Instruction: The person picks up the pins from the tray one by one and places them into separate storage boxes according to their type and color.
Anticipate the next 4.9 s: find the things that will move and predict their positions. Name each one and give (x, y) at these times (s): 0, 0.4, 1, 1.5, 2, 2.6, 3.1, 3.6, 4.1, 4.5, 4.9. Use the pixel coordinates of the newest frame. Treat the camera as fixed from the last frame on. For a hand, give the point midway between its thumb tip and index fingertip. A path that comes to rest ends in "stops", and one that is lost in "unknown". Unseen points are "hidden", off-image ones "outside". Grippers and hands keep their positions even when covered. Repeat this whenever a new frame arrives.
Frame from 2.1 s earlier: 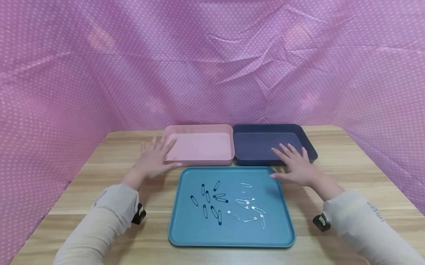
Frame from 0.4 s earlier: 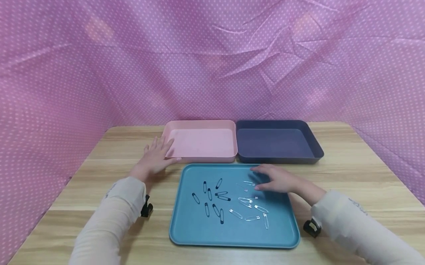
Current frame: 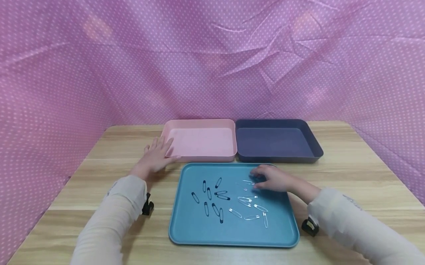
silver safety pin: (248, 182) (248, 182) (248, 181) (248, 182) (250, 184) (249, 175) (241, 167) (234, 159) (228, 153) (221, 147) (216, 144)
right hand: (248, 180) (248, 181) (248, 182) (249, 183) (253, 182) (251, 174) (243, 165) (234, 156) (228, 151) (223, 145) (217, 143)

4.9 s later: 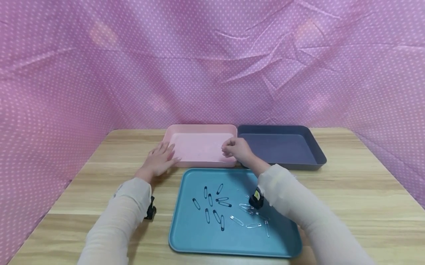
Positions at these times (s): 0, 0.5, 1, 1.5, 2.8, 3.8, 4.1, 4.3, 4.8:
silver safety pin: (218, 149) (214, 145) (214, 146) (209, 149) (208, 155) stops
right hand: (220, 148) (216, 146) (215, 145) (211, 149) (207, 152) (215, 148) (219, 150) (221, 152) (226, 159)

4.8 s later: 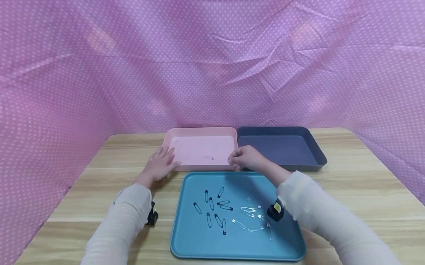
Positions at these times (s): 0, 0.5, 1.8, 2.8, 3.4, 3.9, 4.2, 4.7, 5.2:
silver safety pin: (246, 197) (246, 197) (246, 197) (245, 198) (244, 198) (237, 194) (233, 188) (229, 176) (227, 165)
right hand: (226, 161) (232, 170) (242, 191) (241, 198) (240, 196) (234, 191) (231, 186) (228, 175) (225, 164)

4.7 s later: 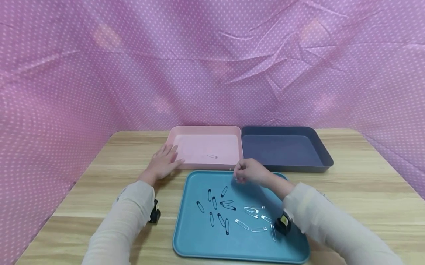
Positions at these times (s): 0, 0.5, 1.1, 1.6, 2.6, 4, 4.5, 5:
silver safety pin: (233, 175) (231, 164) (228, 155) (225, 152) (219, 150) (214, 153) stops
right hand: (232, 174) (229, 163) (227, 154) (223, 151) (219, 147) (216, 152) (217, 149) (224, 150)

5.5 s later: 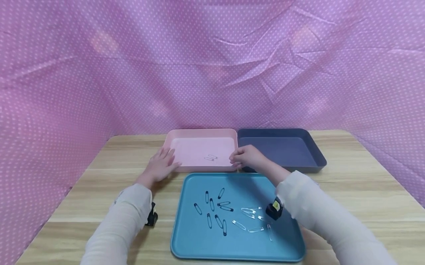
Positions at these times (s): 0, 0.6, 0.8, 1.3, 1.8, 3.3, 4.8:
silver safety pin: (256, 209) (256, 209) (256, 209) (256, 209) (256, 209) (254, 205) (233, 173)
right hand: (227, 159) (236, 170) (240, 173) (248, 185) (250, 195) (252, 202) (232, 170)

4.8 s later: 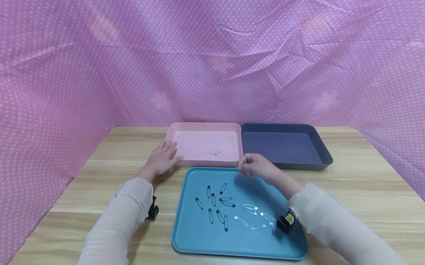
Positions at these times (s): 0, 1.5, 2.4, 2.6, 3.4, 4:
silver safety pin: (237, 171) (216, 151) stops
right hand: (236, 167) (214, 148) (216, 150) (216, 150) (216, 147) (226, 152)

